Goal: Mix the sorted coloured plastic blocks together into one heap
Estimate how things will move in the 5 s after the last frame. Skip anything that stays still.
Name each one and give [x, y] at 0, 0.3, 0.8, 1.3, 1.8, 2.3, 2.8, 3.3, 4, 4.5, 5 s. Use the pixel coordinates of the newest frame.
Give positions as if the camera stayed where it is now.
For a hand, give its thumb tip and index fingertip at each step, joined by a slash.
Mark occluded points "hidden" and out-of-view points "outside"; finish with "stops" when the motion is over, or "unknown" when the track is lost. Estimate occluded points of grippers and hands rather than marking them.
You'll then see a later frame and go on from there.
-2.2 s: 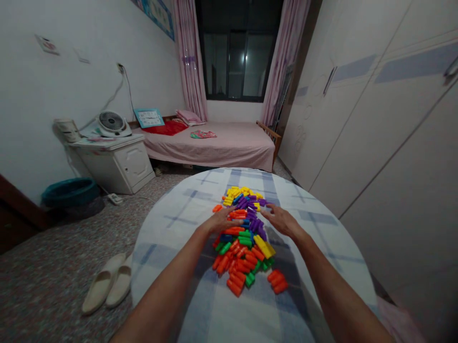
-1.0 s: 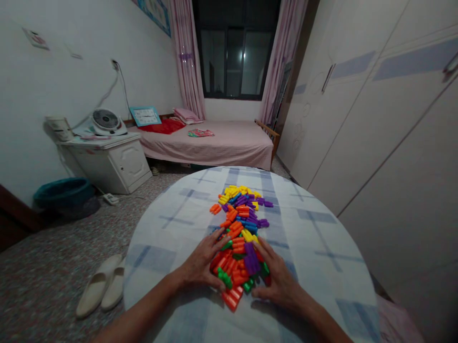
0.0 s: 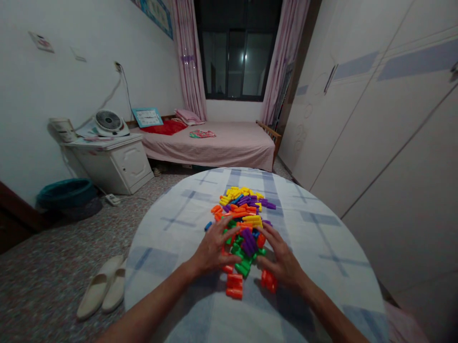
pile of coloured plastic blocks: [242, 238] [243, 239] [244, 223] [243, 221] [244, 218] [245, 213] [245, 215] [240, 217] [248, 221] [246, 222] [238, 222]
left hand: [240, 260]/[240, 228] [231, 300]/[237, 248] [241, 227]/[242, 213] [226, 236]/[216, 214] [237, 253]/[233, 221] [234, 203]/[233, 195] [216, 202]/[217, 199] [219, 203]/[220, 200] [220, 202]/[222, 200] [220, 201]/[222, 199] [208, 201]/[203, 198]
right hand: [260, 257]/[257, 229] [256, 300]/[252, 253] [256, 232]/[246, 215] [270, 232]/[276, 218] [248, 249]/[247, 226] [251, 201]/[249, 195] [245, 186]/[246, 182] [232, 189]/[233, 190] [250, 189]/[250, 187] [249, 198]/[245, 198] [209, 195]/[207, 192]

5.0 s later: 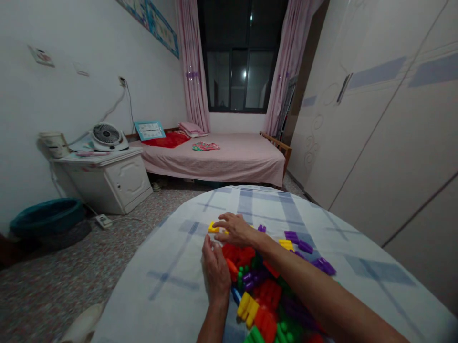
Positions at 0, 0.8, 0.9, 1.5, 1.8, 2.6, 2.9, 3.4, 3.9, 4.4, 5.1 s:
pile of coloured plastic blocks: [261, 281] [274, 294] [273, 295] [271, 290] [270, 290] [268, 291] stops
left hand: [215, 245]/[209, 235] [230, 245]/[234, 239] [231, 245]/[236, 240] [237, 246]/[240, 238] [247, 253]/[241, 237] [247, 254]/[239, 236] [248, 256]/[244, 245] [238, 248]/[237, 242] [248, 257]/[241, 240] [230, 245]/[229, 237] [244, 254]/[243, 250]
right hand: [217, 236]/[214, 228] [273, 268]/[265, 262] [290, 263]/[283, 252] [301, 250]/[297, 243] [285, 256]/[285, 239] [284, 256]/[284, 237] [272, 272]/[274, 242] [291, 250]/[290, 238] [271, 270]/[274, 242] [289, 250]/[283, 244] [280, 259]/[278, 247]

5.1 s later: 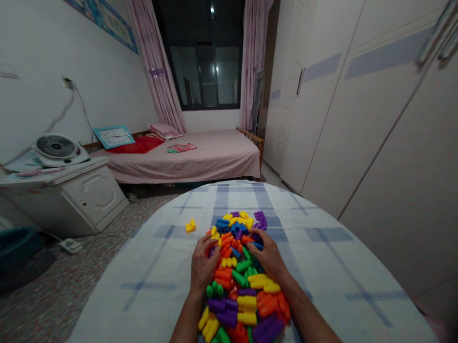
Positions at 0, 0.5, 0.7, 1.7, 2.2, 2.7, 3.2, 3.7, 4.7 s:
left hand: [217, 246]/[217, 243] [208, 242]/[207, 235] [208, 241]/[205, 234] [213, 243]/[212, 236] stops
right hand: [249, 243]/[249, 233] [265, 230]/[265, 223] [259, 234]/[263, 221] [257, 236]/[257, 225] [244, 248]/[242, 239] [256, 231]/[252, 239] [250, 242]/[246, 236] [251, 237]/[248, 238] [251, 237]/[247, 238]

